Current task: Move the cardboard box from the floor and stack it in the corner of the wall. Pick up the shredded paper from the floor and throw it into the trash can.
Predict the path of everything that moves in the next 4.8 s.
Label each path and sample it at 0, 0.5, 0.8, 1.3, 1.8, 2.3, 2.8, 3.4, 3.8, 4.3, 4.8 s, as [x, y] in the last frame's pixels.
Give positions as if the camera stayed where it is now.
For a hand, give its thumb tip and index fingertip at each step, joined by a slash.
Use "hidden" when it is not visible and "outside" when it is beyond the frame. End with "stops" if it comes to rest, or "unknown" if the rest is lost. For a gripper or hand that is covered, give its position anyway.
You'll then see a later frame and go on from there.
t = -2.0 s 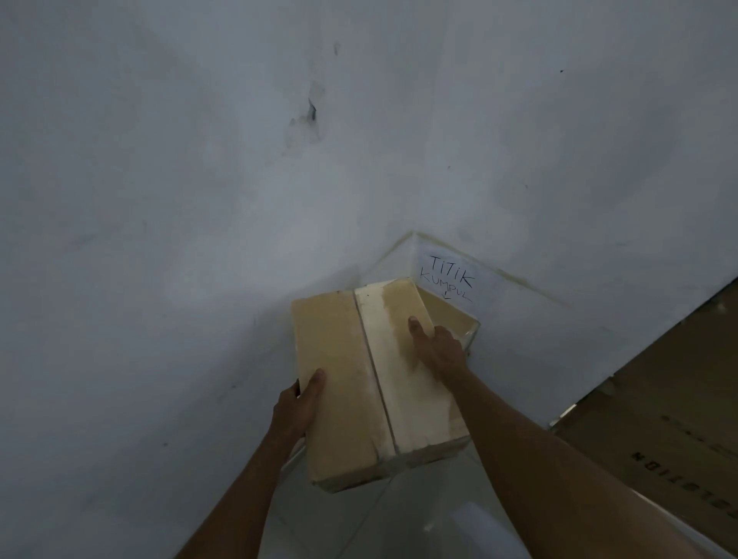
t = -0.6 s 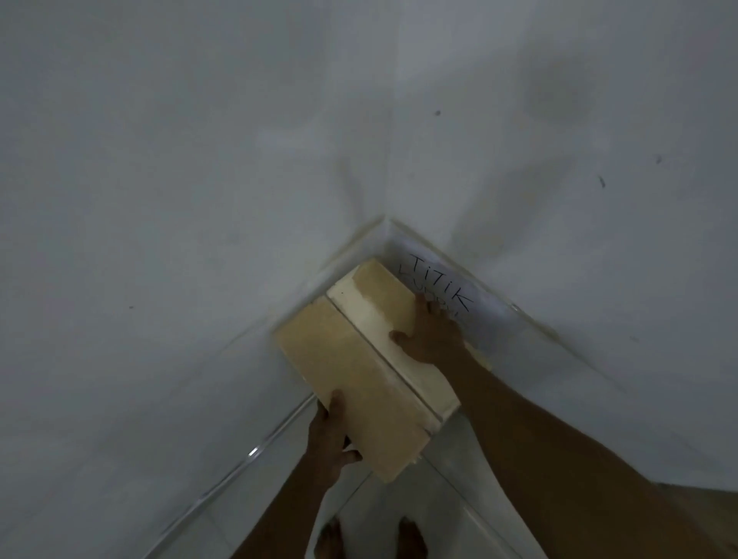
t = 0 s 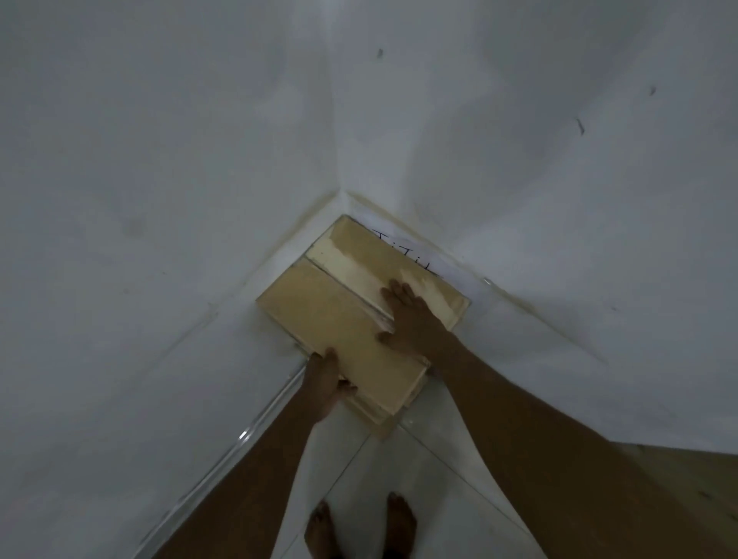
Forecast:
brown cardboard box: [360, 311] [358, 300] [357, 289] [357, 289] [357, 289] hidden hidden hidden hidden hidden hidden
left hand: [336, 348]/[339, 351] [339, 379]/[319, 373] [376, 473]/[358, 430] outside outside outside outside outside outside outside outside
right hand: [376, 333]/[387, 284] [404, 380]/[426, 334] [464, 499]/[505, 446] outside outside outside outside outside outside outside outside

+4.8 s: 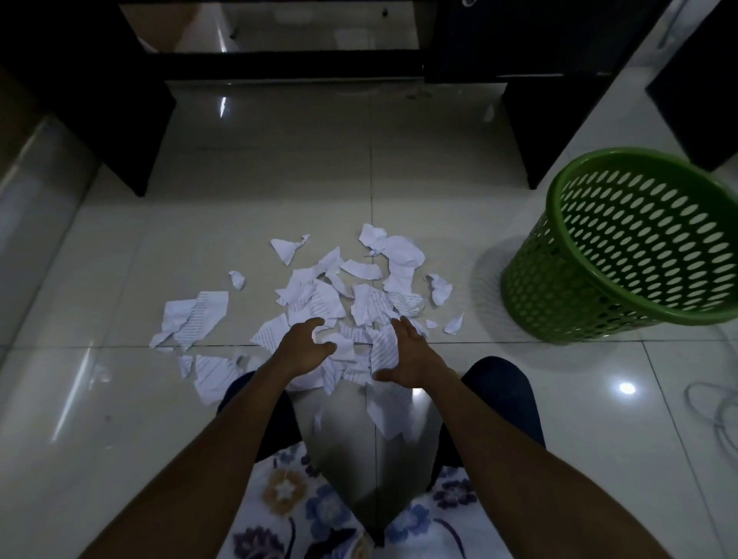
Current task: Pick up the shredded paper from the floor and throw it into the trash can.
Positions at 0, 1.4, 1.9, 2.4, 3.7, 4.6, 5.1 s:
bunch of torn white paper: [352, 302] [352, 301] [356, 309] [360, 317] [399, 277] [583, 162] [637, 197]
right hand: [372, 376]/[396, 315] [366, 280]/[375, 229] unknown

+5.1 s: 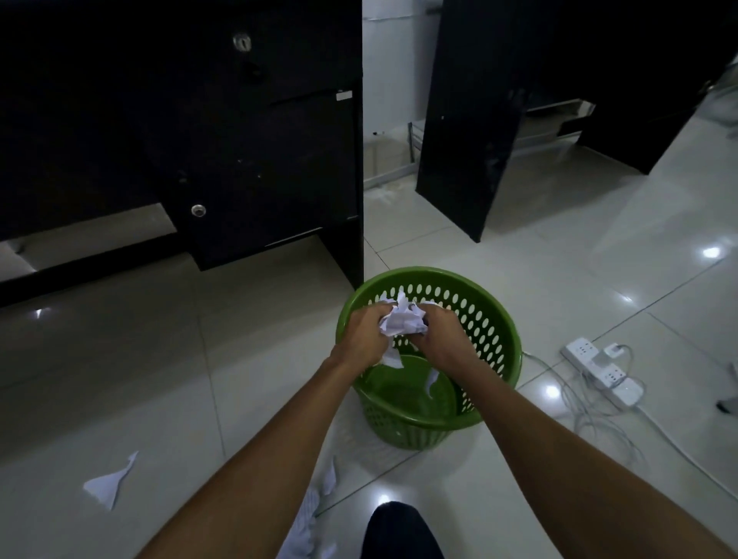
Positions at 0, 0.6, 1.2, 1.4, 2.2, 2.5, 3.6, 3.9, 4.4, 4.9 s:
bunch of torn white paper: [401, 319] [402, 373] stops
bunch of torn white paper: hidden hidden hidden hidden outside outside outside outside outside [237, 555]
left hand: [382, 328]/[392, 305] [390, 366]/[389, 317] [383, 370]/[385, 328] [375, 361]/[372, 321] outside/[140, 555] outside outside outside unknown
right hand: [410, 328]/[406, 328] [434, 356]/[434, 306] [412, 357]/[417, 311] [400, 348]/[410, 307] [233, 477]/[247, 403] [269, 540]/[271, 443] outside/[232, 535] outside/[198, 545] unknown

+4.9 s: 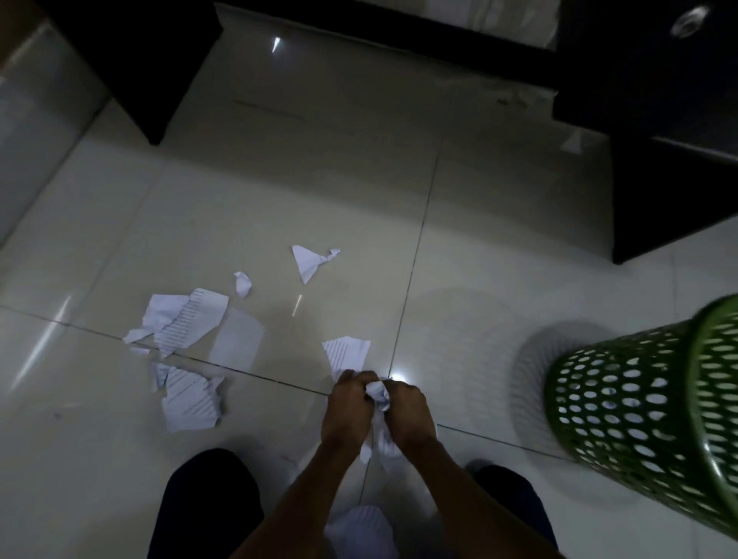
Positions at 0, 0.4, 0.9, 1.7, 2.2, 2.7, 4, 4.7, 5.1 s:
bunch of torn white paper: [378, 400] [410, 373] [535, 361] outside [714, 429] [714, 429] hidden hidden hidden
left hand: [370, 391]/[375, 387] [418, 381]/[424, 389] [547, 385]/[560, 374] outside outside [732, 405]/outside [598, 402]/[606, 347] outside/[315, 481] outside/[315, 481]
right hand: [386, 401]/[376, 397] [417, 388]/[419, 393] [555, 398]/[555, 385] outside outside outside outside outside/[511, 493] [424, 514]/[477, 472]

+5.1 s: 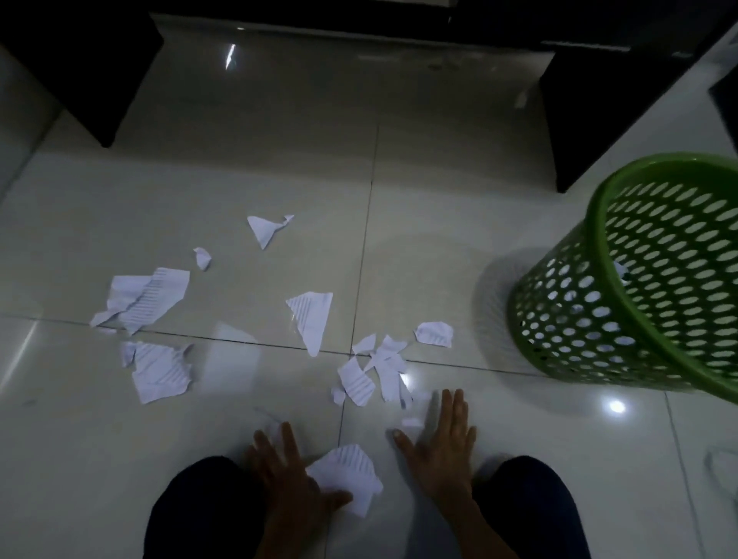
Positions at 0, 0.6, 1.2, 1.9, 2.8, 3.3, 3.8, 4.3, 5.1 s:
bunch of torn white paper: [367, 380] [360, 401] [323, 356] [298, 343] [277, 342] [307, 369] [314, 367] [304, 352] [317, 361]
left hand: [356, 491]/[293, 430] [349, 435]/[301, 418] [274, 350]/[235, 326] [237, 320]/[215, 305] [190, 311]/[161, 303] [281, 392]/[245, 347] [323, 401]/[287, 349] [306, 356]/[282, 328] [295, 355]/[292, 344]
right hand: [395, 432]/[445, 391] [389, 394]/[421, 383] [370, 336]/[396, 309] [292, 353]/[313, 313] [214, 273]/[211, 264] [288, 361]/[272, 297] [313, 418]/[326, 354] [300, 366]/[289, 304] [312, 347]/[307, 341]

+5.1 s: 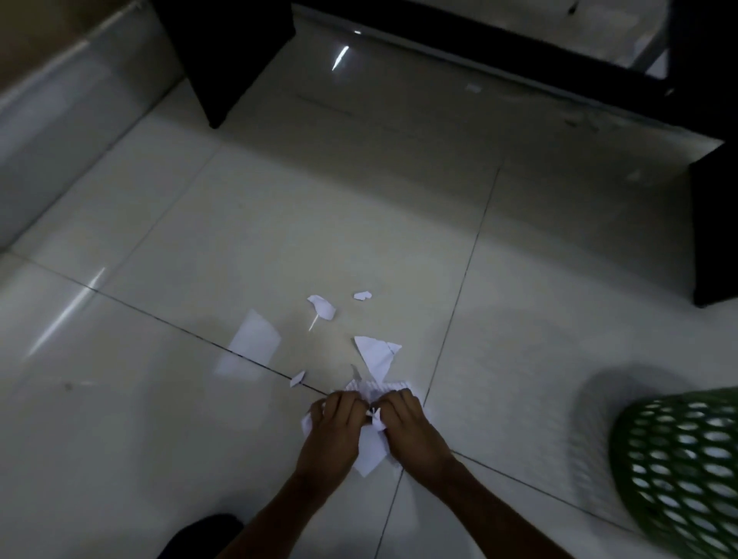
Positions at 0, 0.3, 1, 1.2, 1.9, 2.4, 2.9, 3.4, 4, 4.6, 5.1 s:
bunch of torn white paper: [371, 424] [436, 414] outside outside outside outside hidden hidden hidden hidden hidden
small bunch of white paper scraps: hidden hidden [397, 404] [397, 404] [397, 404] [397, 404] [397, 404] [374, 409] [387, 425] [375, 418] [433, 397]
left hand: [357, 422]/[356, 406] [433, 408]/[445, 390] outside outside outside [565, 388]/[527, 321] [329, 338]/[307, 302] [359, 384]/[347, 351] [396, 461]/[380, 401] [357, 432]/[366, 413] [361, 389]/[346, 400]
right hand: [379, 419]/[374, 409] [467, 406]/[458, 399] outside outside outside [726, 411]/outside [391, 363]/[412, 319] [353, 355]/[352, 328] [382, 453]/[388, 373] [384, 414]/[384, 396] [459, 407]/[451, 395]

